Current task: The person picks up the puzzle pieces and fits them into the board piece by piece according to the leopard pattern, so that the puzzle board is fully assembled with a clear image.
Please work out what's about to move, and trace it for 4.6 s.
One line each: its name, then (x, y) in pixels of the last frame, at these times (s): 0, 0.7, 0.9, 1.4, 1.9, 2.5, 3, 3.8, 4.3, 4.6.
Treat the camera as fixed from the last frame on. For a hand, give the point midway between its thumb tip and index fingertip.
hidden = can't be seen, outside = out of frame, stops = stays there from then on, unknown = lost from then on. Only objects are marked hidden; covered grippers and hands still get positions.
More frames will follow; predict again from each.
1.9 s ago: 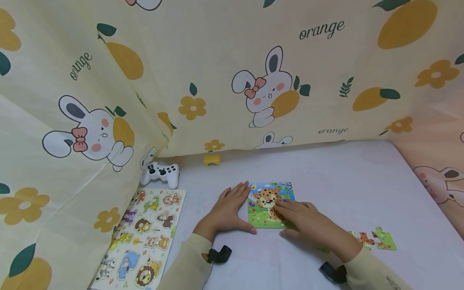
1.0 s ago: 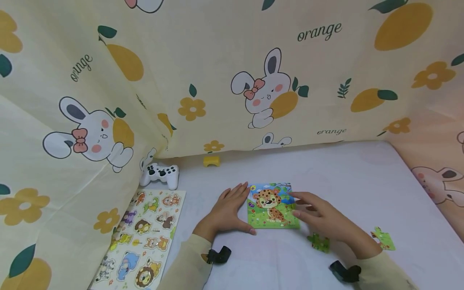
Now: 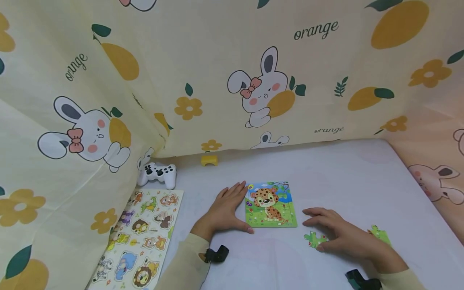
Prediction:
green grass puzzle piece: (315, 239) (314, 236) (312, 235) (304, 217) (286, 207) (271, 208) (256, 214) stops
right hand: (313, 236) (315, 236) (312, 233) (305, 210) (289, 200) (272, 201) (261, 207) (259, 212) (288, 209) (326, 201)

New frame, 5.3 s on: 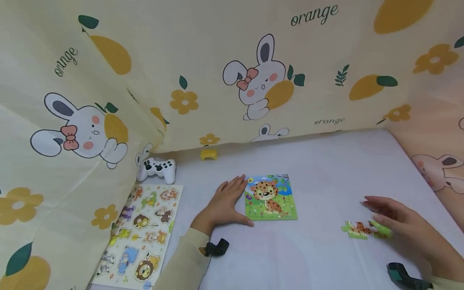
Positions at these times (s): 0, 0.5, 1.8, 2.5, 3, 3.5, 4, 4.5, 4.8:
leopard body puzzle piece: (357, 230) (356, 229) (306, 218) (273, 208) stops
right hand: (372, 207) (363, 229) (317, 213) (284, 206) (278, 207) (275, 210) (278, 213) (278, 217) (299, 204)

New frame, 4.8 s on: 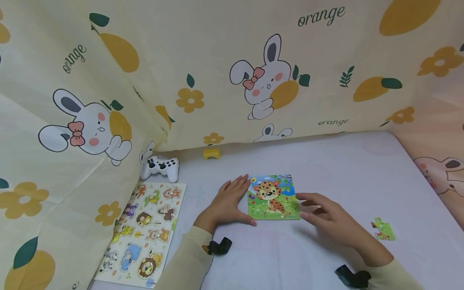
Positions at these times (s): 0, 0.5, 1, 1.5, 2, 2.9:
green puzzle piece with leopard tail: (384, 230) (384, 230) (384, 230) (384, 230) (375, 224) (304, 208)
right hand: (302, 204) (375, 188) (391, 199) (381, 230) (374, 214) (307, 200)

